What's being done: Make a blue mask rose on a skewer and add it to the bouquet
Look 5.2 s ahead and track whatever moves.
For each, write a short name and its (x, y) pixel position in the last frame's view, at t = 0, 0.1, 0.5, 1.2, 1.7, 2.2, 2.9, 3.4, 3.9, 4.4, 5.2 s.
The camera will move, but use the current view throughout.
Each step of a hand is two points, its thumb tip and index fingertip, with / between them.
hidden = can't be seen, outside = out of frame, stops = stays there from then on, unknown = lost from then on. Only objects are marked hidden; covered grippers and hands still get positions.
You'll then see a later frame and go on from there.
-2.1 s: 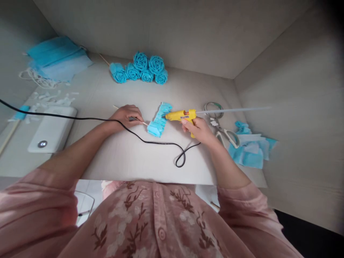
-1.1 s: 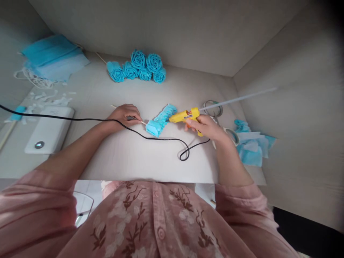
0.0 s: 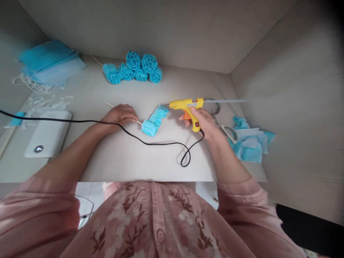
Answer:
yellow hot glue gun: (190, 106) (189, 106) (188, 107) (183, 111) (177, 115) (176, 116) (176, 116) (178, 117) (180, 121) (182, 110) (179, 113)
right hand: (190, 105)/(182, 120) (190, 105)/(181, 120) (189, 106)/(181, 120) (180, 113)/(177, 124) (173, 120)/(173, 129) (172, 120)/(174, 131) (172, 122)/(177, 132) (174, 124)/(180, 131) (176, 130)/(178, 128) (176, 115)/(179, 124) (173, 118)/(179, 128)

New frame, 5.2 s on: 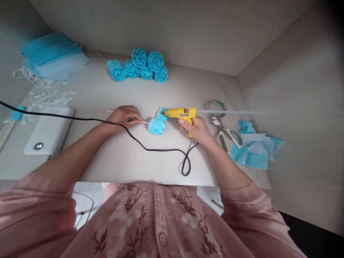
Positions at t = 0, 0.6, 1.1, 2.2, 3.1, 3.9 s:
yellow hot glue gun: (184, 114) (187, 114) (186, 117) (195, 107) (187, 112) (189, 112)
right hand: (178, 120)/(183, 130) (182, 121)/(189, 130) (181, 123)/(189, 131) (191, 109)/(188, 118) (181, 117)/(183, 128) (182, 118)/(187, 128)

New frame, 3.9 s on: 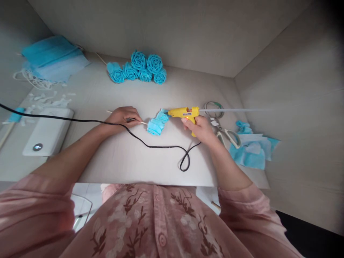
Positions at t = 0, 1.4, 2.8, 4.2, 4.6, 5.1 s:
yellow hot glue gun: (187, 113) (187, 111) (190, 112) (202, 102) (201, 99) (171, 91)
blue mask strip rose on a skewer: (156, 125) (156, 125) (157, 125) (157, 124) (157, 124) (147, 141)
left hand: (143, 121)/(142, 124) (143, 121)/(142, 124) (143, 122)/(142, 124) (143, 121)/(143, 122) (144, 121)/(144, 119) (159, 131)/(160, 136)
right hand: (181, 118)/(186, 129) (182, 115)/(183, 125) (184, 118)/(189, 128) (203, 102)/(196, 105) (190, 116)/(192, 100) (157, 121)/(163, 94)

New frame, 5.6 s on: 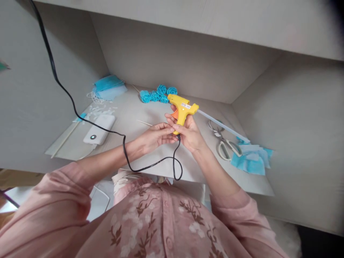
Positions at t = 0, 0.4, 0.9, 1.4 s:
right hand: (171, 125)/(177, 110) (172, 124)/(178, 103) (175, 123)/(179, 104) (176, 122)/(173, 112)

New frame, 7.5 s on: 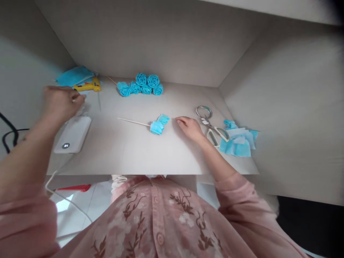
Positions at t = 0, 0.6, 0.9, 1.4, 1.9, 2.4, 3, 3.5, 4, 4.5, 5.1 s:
left hand: (81, 96)/(78, 97) (139, 123)/(143, 123) (141, 124)/(142, 126) (145, 119)/(144, 123) (146, 119)/(144, 123) (145, 122)/(147, 122) (148, 126)/(154, 122) (150, 124)/(155, 124) (150, 125)/(156, 125) (150, 125)/(153, 128) (149, 124)/(151, 129)
right hand: (178, 122)/(174, 121) (172, 119)/(169, 119) (172, 119)/(170, 119) (179, 104)/(167, 106) (173, 107)/(167, 111) (166, 116)/(164, 112) (165, 116)/(162, 113) (165, 116)/(161, 112) (163, 118)/(159, 113) (161, 120)/(157, 116) (161, 121)/(155, 117)

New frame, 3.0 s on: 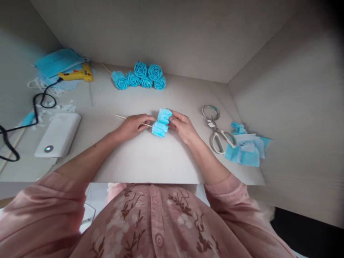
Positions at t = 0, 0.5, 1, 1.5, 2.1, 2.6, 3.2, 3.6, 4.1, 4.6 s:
blue mask strip rose on a skewer: (161, 127) (160, 127) (159, 128) (158, 129) (156, 129) (156, 128) (156, 128) stops
left hand: (146, 126)/(154, 121) (150, 125)/(155, 124) (149, 126)/(155, 125) (148, 126)/(152, 128) (148, 125)/(150, 129) (146, 123)/(152, 119) (148, 124)/(154, 123) (147, 125)/(154, 126) (146, 126)/(153, 127) (147, 124)/(149, 123)
right hand: (167, 116)/(163, 111) (167, 116)/(162, 111) (164, 118)/(160, 112) (162, 120)/(157, 115) (161, 122)/(156, 116) (162, 121)/(156, 116) (162, 123)/(154, 118) (163, 126)/(154, 120) (162, 126)/(153, 122) (167, 129)/(152, 125)

